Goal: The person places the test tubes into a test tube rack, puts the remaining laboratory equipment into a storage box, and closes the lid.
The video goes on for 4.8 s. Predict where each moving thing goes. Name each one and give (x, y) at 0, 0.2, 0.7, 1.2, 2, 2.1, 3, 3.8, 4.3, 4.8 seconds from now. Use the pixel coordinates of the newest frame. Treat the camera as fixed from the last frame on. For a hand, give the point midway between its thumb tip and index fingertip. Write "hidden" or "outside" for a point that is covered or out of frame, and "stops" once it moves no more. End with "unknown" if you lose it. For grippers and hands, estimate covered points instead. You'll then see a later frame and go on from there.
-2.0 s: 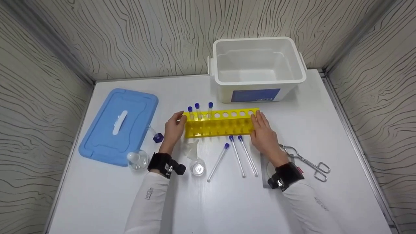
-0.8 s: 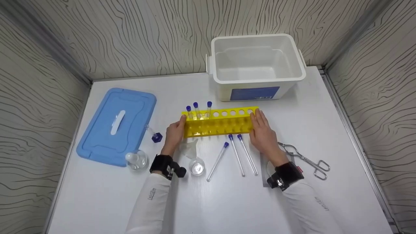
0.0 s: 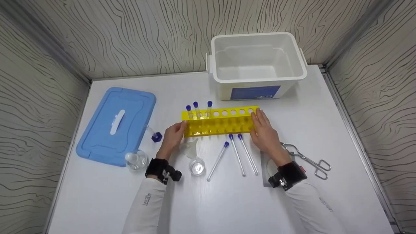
blue-capped test tube: (249, 155) (249, 155) (249, 155) (249, 155) (248, 154) (248, 154) (254, 136) (230, 105) (221, 110) (217, 115)
right hand: (257, 126) (257, 126) (257, 126) (264, 126) (248, 152) (248, 152) (255, 131) (238, 109) (227, 111) (223, 115)

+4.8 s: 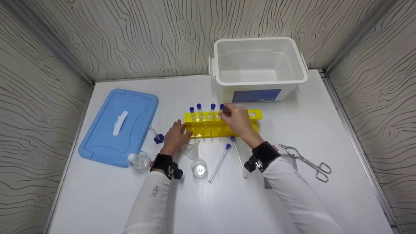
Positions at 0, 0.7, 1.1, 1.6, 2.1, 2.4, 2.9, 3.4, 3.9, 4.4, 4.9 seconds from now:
blue-capped test tube: (239, 157) (239, 157) (239, 157) (239, 157) (239, 157) (239, 157) (239, 158) (242, 156) (245, 155) (245, 147) (241, 130)
right hand: (225, 117) (224, 118) (229, 117) (238, 120) (239, 138) (240, 143) (238, 151) (239, 152) (241, 148) (242, 140) (243, 126)

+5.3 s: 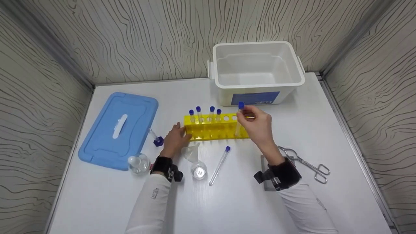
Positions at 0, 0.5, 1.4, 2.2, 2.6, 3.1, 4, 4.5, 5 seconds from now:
blue-capped test tube: (239, 120) (234, 109) (230, 114) (227, 120) stops
right hand: (243, 117) (241, 110) (236, 115) (233, 119) (233, 119) (237, 120) (238, 142) (235, 151) (230, 158)

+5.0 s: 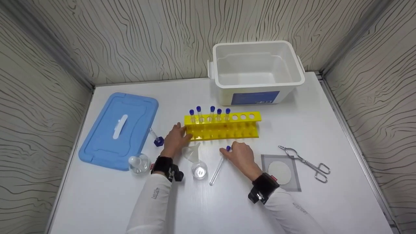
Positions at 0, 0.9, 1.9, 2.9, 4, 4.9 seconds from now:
blue-capped test tube: (220, 166) (236, 162) (242, 147) (244, 114) (236, 113) (235, 118)
right hand: (231, 158) (231, 157) (238, 136) (251, 111) (243, 112) (242, 116)

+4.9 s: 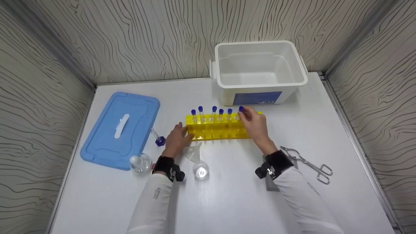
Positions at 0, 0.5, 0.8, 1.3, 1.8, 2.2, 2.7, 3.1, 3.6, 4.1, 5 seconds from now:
yellow test tube rack: (224, 126) (224, 126) (224, 126) (224, 126) (224, 126) (224, 126) (224, 126) (224, 126) (225, 126) (229, 125) (247, 125)
blue-capped test tube: (220, 121) (220, 121) (220, 121) (220, 121) (220, 121) (220, 121) (220, 121) (220, 121) (220, 120) (225, 120) (243, 120)
blue-capped test tube: (228, 121) (228, 121) (228, 121) (228, 121) (228, 121) (228, 121) (228, 121) (228, 121) (229, 120) (233, 120) (251, 120)
blue-capped test tube: (237, 118) (236, 118) (237, 118) (236, 120) (237, 119) (237, 119) (237, 119) (236, 119) (237, 118) (242, 118) (260, 118)
right hand: (244, 116) (244, 117) (244, 117) (246, 119) (261, 124) (265, 132) (259, 137) (255, 136) (256, 133) (260, 133) (277, 134)

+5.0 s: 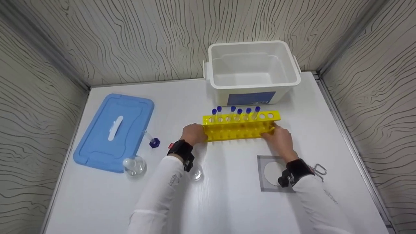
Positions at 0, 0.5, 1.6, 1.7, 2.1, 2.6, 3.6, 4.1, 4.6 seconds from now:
yellow test tube rack: (240, 126) (251, 125) (275, 125) (277, 125) (281, 125) (282, 125) (281, 124) (282, 124) (293, 123)
blue-capped test tube: (237, 121) (247, 121) (272, 120) (274, 120) (279, 119) (279, 119) (279, 119) (279, 119) (291, 118)
blue-capped test tube: (245, 120) (256, 120) (281, 120) (283, 120) (288, 119) (288, 119) (288, 119) (288, 119) (300, 117)
blue-capped test tube: (254, 119) (264, 118) (289, 119) (291, 119) (296, 118) (296, 118) (296, 118) (296, 118) (308, 116)
left hand: (209, 143) (220, 143) (240, 137) (242, 137) (246, 136) (244, 144) (229, 134) (223, 128) (223, 122)
right hand: (272, 134) (282, 134) (304, 139) (305, 138) (309, 139) (324, 131) (243, 148) (244, 149) (256, 145)

